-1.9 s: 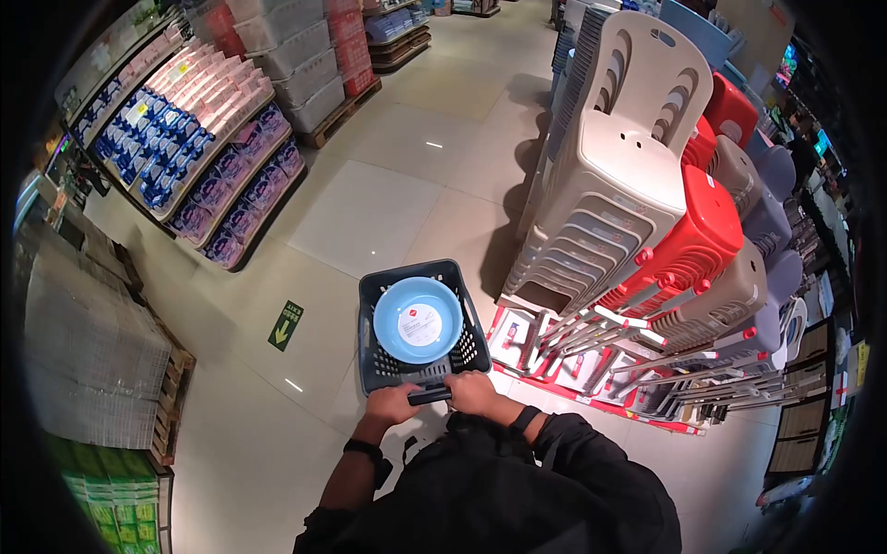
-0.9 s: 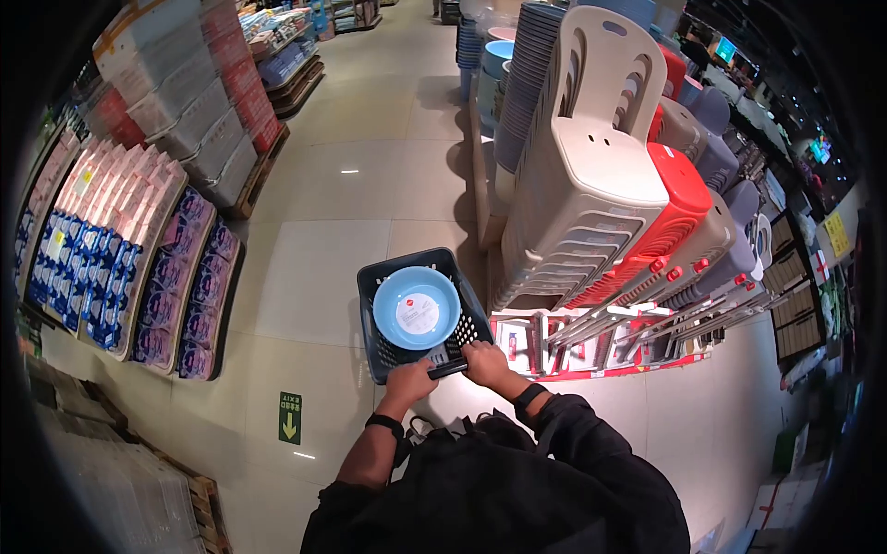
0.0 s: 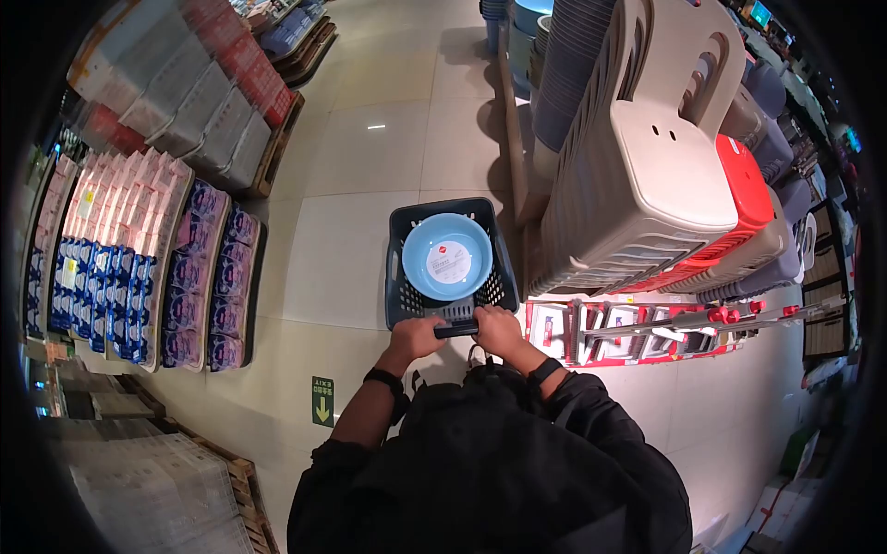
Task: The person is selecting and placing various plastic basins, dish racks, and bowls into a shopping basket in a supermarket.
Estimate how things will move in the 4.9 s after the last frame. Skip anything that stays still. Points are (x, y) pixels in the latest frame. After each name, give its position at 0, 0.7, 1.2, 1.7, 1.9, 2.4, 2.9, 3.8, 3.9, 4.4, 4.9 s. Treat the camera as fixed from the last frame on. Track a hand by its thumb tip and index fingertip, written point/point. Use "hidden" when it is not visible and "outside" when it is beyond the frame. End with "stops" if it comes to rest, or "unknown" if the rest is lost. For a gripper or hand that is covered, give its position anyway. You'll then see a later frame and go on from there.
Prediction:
dark wheeled shopping basket: (448, 269) (447, 223) (446, 203) (448, 181) (451, 168) (450, 147) (447, 131) (458, 128) stops
blue plastic basin with label: (446, 256) (445, 213) (442, 193) (445, 172) (449, 161) (450, 140) (449, 125) (456, 119) stops
left hand: (442, 337)/(441, 321) (437, 270)/(436, 257) (437, 236)/(438, 228) (434, 199)/(434, 196) (439, 186)/(438, 179) (439, 157)/(438, 153) (444, 133)/(441, 131) (581, 50)/(598, 67) (587, 53)/(603, 69) (601, 76)/(609, 85) (591, 90)/(603, 97)
right hand: (478, 324)/(480, 316) (472, 260)/(474, 251) (476, 229)/(479, 222) (467, 201)/(471, 191) (470, 183)/(473, 173) (469, 151)/(470, 146) (469, 132)/(476, 116) (661, 249)/(666, 259) (671, 239)/(677, 247) (688, 236)/(691, 243) (687, 236)/(690, 242)

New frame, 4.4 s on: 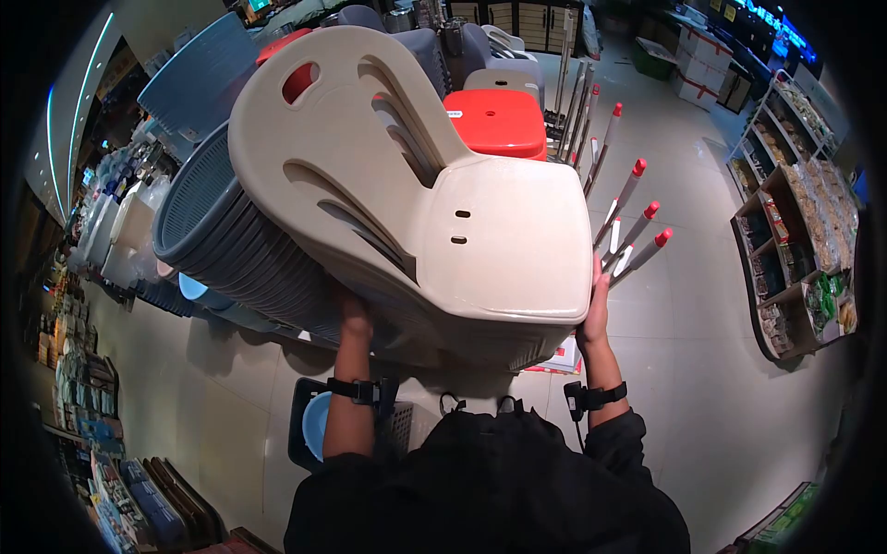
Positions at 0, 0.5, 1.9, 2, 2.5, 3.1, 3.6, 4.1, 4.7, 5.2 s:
dark wheeled shopping basket: (340, 425) (340, 425) (340, 435) (339, 435) (321, 428) (307, 420) (295, 414) (284, 409) (285, 407) (276, 401)
blue plastic basin with label: (327, 425) (327, 425) (328, 440) (325, 440) (303, 434) (284, 419) (269, 409) (256, 406) (249, 408) (238, 401)
left hand: (340, 269)/(347, 257) (348, 284)/(354, 266) (370, 482)/(359, 475) (367, 480)/(359, 474) (338, 469)/(333, 464) (319, 463)/(315, 461) (301, 454)/(299, 452) (282, 443)/(286, 442) (279, 440)/(284, 439) (266, 432)/(267, 430)
right hand: (607, 269)/(591, 250) (609, 271)/(591, 252) outside outside outside (313, 445)/(316, 434) (292, 434)/(296, 424) (269, 420)/(281, 414) (267, 413)/(279, 408) (253, 406)/(262, 402)

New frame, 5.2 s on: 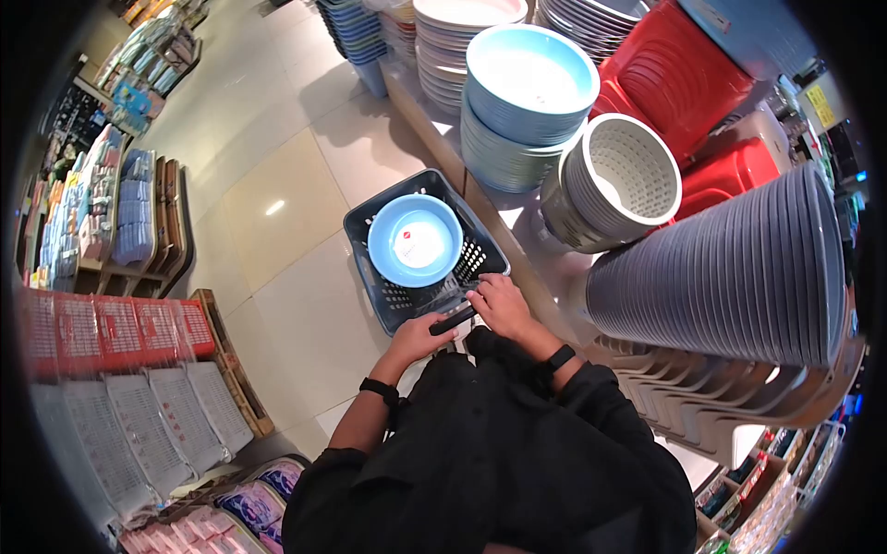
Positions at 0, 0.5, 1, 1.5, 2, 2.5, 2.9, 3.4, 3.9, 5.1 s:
dark wheeled shopping basket: (423, 251) (413, 234) (408, 221) (400, 213) (409, 243) stops
blue plastic basin with label: (414, 240) (416, 211) (387, 194) (375, 173) (390, 191) (391, 207) (370, 182) (351, 106) (498, 29) (536, 61)
left hand: (455, 330)/(443, 317) (442, 301)/(429, 289) (431, 280)/(424, 272) (419, 260)/(422, 259) (352, 215)/(351, 228) (356, 228)/(350, 245) (349, 215)/(347, 226) (316, 164)/(317, 160) (424, 69)/(422, 64) (487, 75)/(477, 69)
right hand: (471, 293)/(478, 291) (459, 266)/(466, 263) (444, 238)/(453, 241) (422, 170)/(432, 168) (424, 194)/(440, 198) (427, 212)/(436, 213) (412, 179)/(416, 183) (414, 114)/(426, 109) (568, 80)/(579, 73) (586, 92)/(597, 98)

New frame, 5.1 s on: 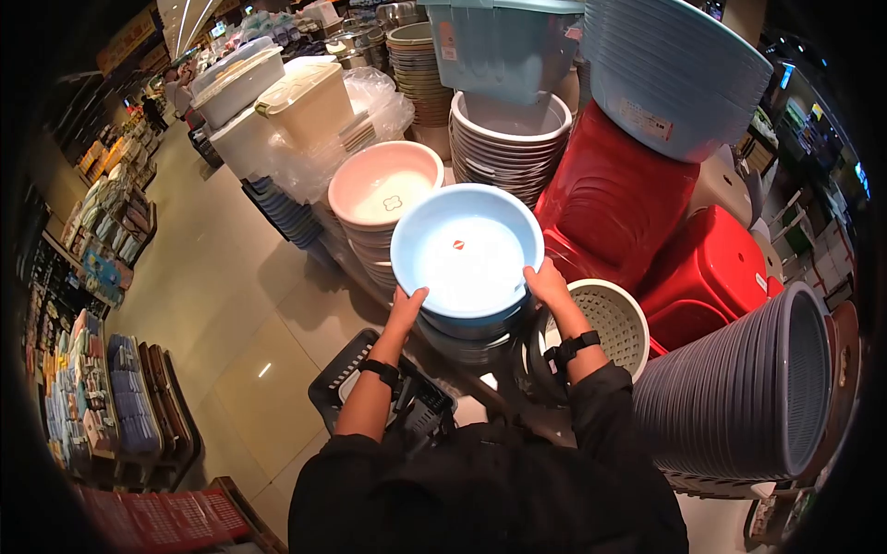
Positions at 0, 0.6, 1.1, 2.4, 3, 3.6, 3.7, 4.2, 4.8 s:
dark wheeled shopping basket: (377, 397) (377, 397) (377, 397) (380, 408) (364, 402) (331, 380) (329, 375) (322, 359) (306, 342)
left hand: (423, 286)/(412, 274) (410, 267)/(396, 265) (408, 266)/(407, 261) (430, 462)/(411, 457) (406, 446)/(395, 445) (360, 420)/(355, 419) (355, 416)/(350, 416) (331, 395)/(323, 396) (306, 371)/(300, 372)
right hand: (527, 266)/(539, 260) (526, 259)/(545, 235) (528, 267)/(548, 244) (442, 430)/(437, 424) (424, 408)/(418, 403) (380, 385)/(375, 381) (377, 380)/(372, 376) (352, 362)/(348, 357) (326, 338)/(322, 332)

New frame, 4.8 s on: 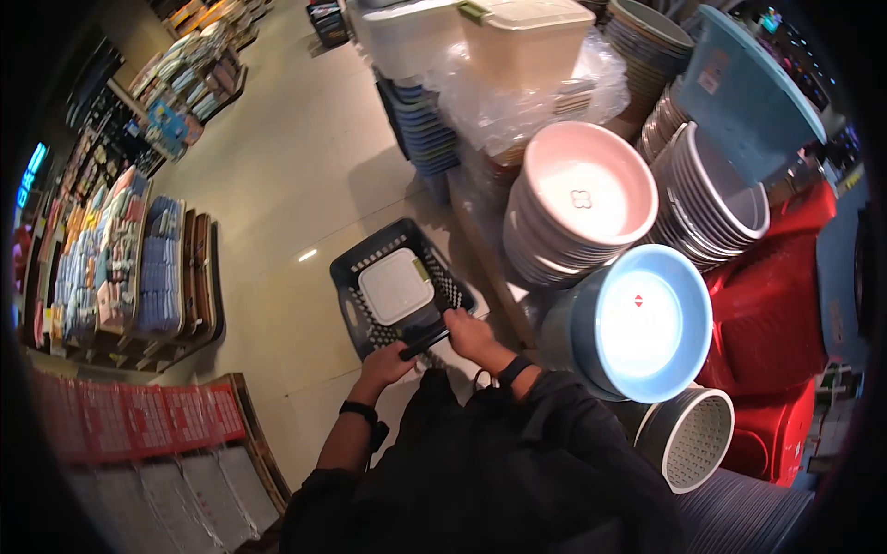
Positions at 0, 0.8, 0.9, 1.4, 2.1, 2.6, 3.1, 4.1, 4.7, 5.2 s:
dark wheeled shopping basket: (401, 291) (384, 254) (384, 252) (376, 245) (375, 248) (375, 248) (375, 248) (378, 249) (381, 252) (378, 244)
pink plastic basin with flower mark: (589, 184) (589, 184) (589, 184) (588, 179) (587, 192) (609, 157) (435, 156) (375, 238) (380, 247) (371, 228)
left hand: (416, 356)/(405, 350) (379, 293)/(375, 288) (379, 289)/(372, 284) (427, 234)/(421, 214) (540, 172)/(535, 175) (529, 157)/(529, 159) (351, 190)/(353, 190) (361, 277)/(364, 283) (367, 282)/(370, 287) (359, 268)/(363, 273)
right hand: (455, 327)/(452, 318) (419, 267)/(416, 262) (418, 263)/(416, 257) (592, 178)/(615, 159) (648, 188)/(653, 193) (688, 149)/(691, 154) (514, 119)/(517, 109) (410, 237)/(417, 233) (414, 253)/(419, 249) (397, 237)/(408, 235)

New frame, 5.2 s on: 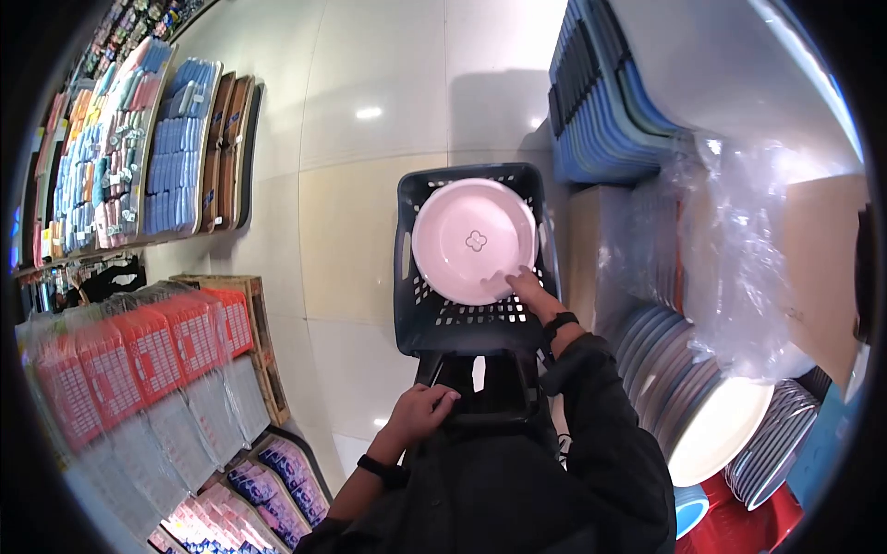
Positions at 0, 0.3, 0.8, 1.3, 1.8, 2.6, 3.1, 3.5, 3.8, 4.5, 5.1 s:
dark wheeled shopping basket: (474, 260) (474, 246) (474, 230) (475, 184) (472, 146) (464, 92) (466, 66) (476, 48) (486, 36) (511, 16) (534, 9)
pink plastic basin with flower mark: (474, 241) (477, 246) (478, 247) (457, 183) (433, 126) (458, 49) (444, 14) outside outside outside outside
left hand: (452, 394)/(453, 393) (458, 375)/(452, 367) (468, 383)/(457, 358) (476, 314)/(463, 291) (474, 241)/(459, 224) (462, 135)/(446, 127) (446, 74)/(438, 72) (441, 43)/(435, 43) (440, 25)/(436, 24) outside outside
right hand: (504, 272)/(517, 262) (519, 324)/(518, 288) (519, 369)/(517, 349) (525, 288)/(529, 273) (509, 223)/(513, 216) (494, 120)/(499, 116) (480, 72)/(486, 68) (474, 45)/(480, 44) (471, 26)/(478, 26) outside outside

